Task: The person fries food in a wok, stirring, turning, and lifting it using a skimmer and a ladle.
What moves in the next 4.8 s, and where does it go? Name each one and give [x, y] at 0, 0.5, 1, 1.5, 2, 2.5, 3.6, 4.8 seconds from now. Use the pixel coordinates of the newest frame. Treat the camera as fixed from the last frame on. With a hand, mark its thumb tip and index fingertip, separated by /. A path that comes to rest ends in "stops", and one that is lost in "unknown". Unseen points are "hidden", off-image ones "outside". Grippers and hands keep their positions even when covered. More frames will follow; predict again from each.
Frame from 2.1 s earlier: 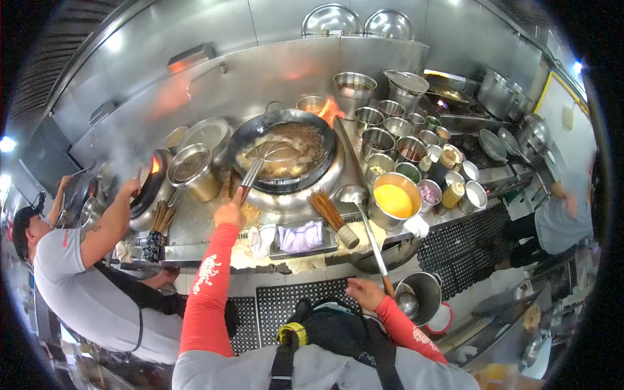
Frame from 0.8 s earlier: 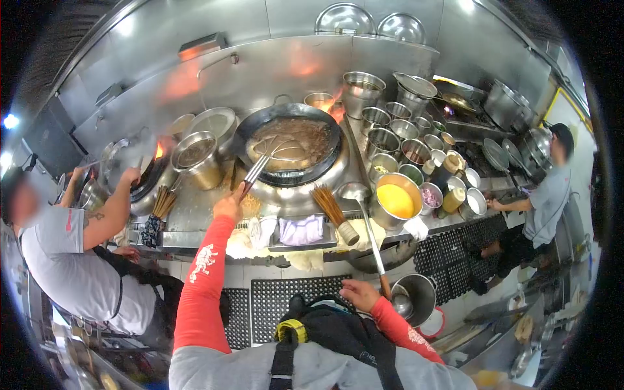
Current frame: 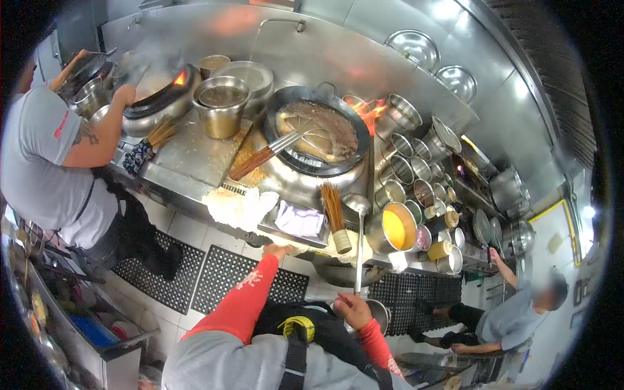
wire skimmer with wooden handle: [281, 144] [281, 144] [282, 145] [281, 129] [283, 142] stops
pale yellow cloth: [294, 247] [291, 250] [291, 259] [287, 260] [286, 258] [286, 248] stops
left hand: [292, 248]/[282, 247] [290, 255]/[300, 255] [258, 175]/[262, 149] [260, 155]/[263, 133] [259, 167]/[263, 144] [293, 262]/[291, 247] [233, 279]/[230, 273] [180, 341]/[180, 343]
right hand: [338, 304]/[341, 295] [292, 266]/[293, 263] [296, 276]/[299, 271] [290, 277]/[296, 271] [295, 272]/[299, 267] [294, 254]/[288, 253] [294, 285]/[296, 290] [245, 272]/[250, 274]

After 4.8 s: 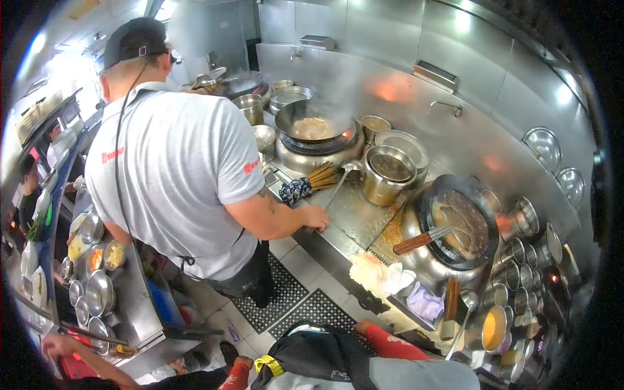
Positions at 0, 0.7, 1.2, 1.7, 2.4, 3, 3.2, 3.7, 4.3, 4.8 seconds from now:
left hand: [253, 357]/[250, 358] [260, 352]/[257, 353] [249, 351]/[247, 351] [263, 283]/[262, 262] [282, 254]/[285, 239] [241, 358]/[238, 358] [245, 351]/[245, 352] [248, 353]/[246, 354] [251, 355]/[249, 355] [249, 351]/[248, 349]
right hand: [354, 328]/[356, 331] [349, 318]/[352, 319] [355, 339]/[358, 335] [354, 348]/[357, 349] [362, 361]/[363, 358] [357, 333]/[356, 328] [340, 316]/[340, 315] [361, 341]/[363, 340] [352, 332]/[353, 335] [356, 338]/[359, 341]

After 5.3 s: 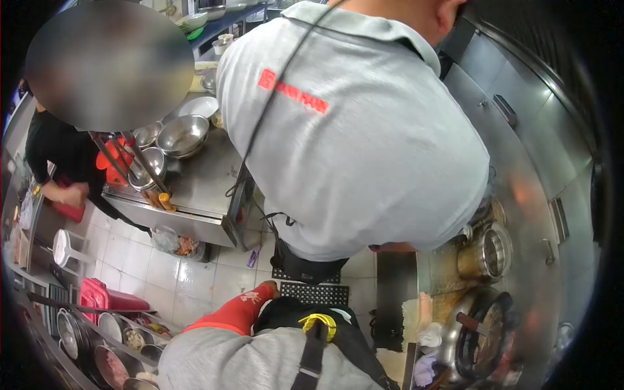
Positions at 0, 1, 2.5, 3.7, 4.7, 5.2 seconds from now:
long steel ladle with wooden grip: [443, 240] [443, 240] [473, 186] [472, 181] [472, 184] [468, 185]
left hand: [278, 292]/[273, 291] [275, 280]/[272, 280] [286, 267]/[282, 268] [359, 223]/[357, 223] stops
right hand: [357, 350]/[362, 345] [372, 341]/[367, 344] [468, 196]/[475, 194] [472, 182]/[475, 182] [470, 190]/[474, 188] [472, 191]/[474, 190]

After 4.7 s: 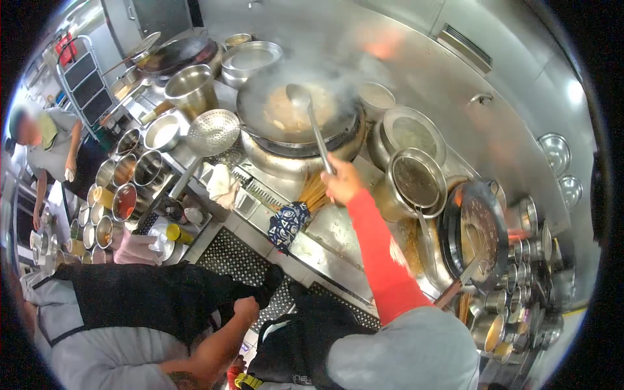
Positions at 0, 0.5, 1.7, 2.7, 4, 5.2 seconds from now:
long steel ladle with wooden grip: [318, 136] [314, 137] [326, 124] [327, 120] [322, 129] [312, 143]
right hand: [323, 172]/[326, 153] [326, 161]/[329, 146] [333, 148]/[334, 133] [333, 148]/[336, 135] [329, 162]/[331, 146] [327, 178]/[326, 161]

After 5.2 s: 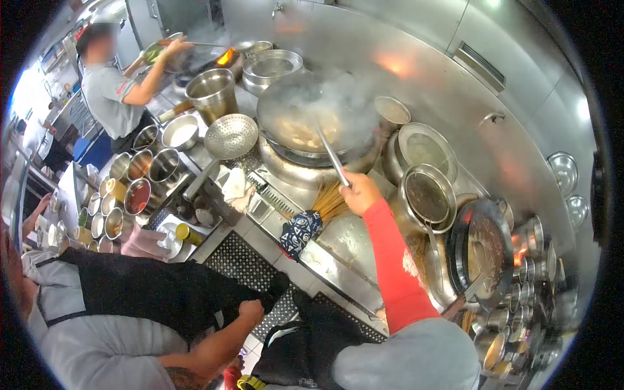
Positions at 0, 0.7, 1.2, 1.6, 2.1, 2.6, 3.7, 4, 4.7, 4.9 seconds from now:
long steel ladle with wooden grip: [331, 153] [343, 114] [287, 65] [279, 69] [289, 67] [325, 124] hidden hidden [383, 271] [383, 271]
left hand: [255, 318]/[254, 316] [261, 314]/[259, 313] [261, 310]/[258, 310] [261, 306]/[257, 310] [259, 309]/[257, 310] [257, 317]/[255, 315] [249, 388]/[251, 387] outside [259, 389]/[259, 383] outside
right hand: [343, 188]/[343, 171] [348, 141]/[354, 128] [293, 76]/[294, 73] [284, 75]/[285, 74] [299, 70]/[301, 73] [336, 140]/[335, 136] [334, 249]/[338, 236] [330, 268]/[335, 262] [391, 362]/[392, 362] [388, 363]/[389, 365]

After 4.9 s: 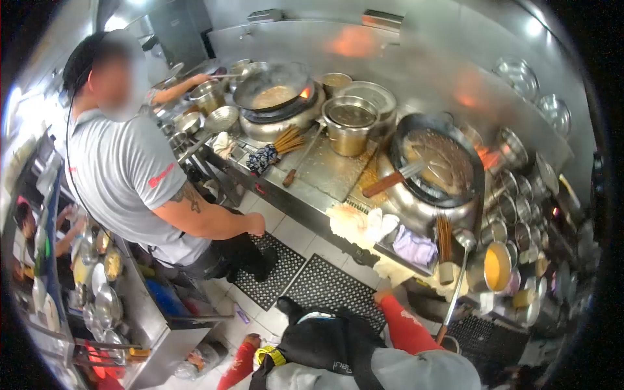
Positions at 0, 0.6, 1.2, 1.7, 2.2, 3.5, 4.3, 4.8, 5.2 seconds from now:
left hand: [257, 338]/[259, 335] [270, 339]/[269, 336] [284, 366]/[284, 366] [278, 347]/[280, 342] [284, 351]/[284, 350] [281, 352]/[279, 349] [285, 322]/[286, 318] [297, 276]/[298, 271] [269, 305]/[268, 302]
right hand: [373, 299]/[376, 302] [384, 306]/[386, 308] [384, 299]/[390, 304] [384, 305]/[386, 309] [385, 302]/[388, 306] [383, 309]/[384, 306] [402, 289]/[401, 292] [415, 283]/[414, 286] [370, 290]/[370, 293]

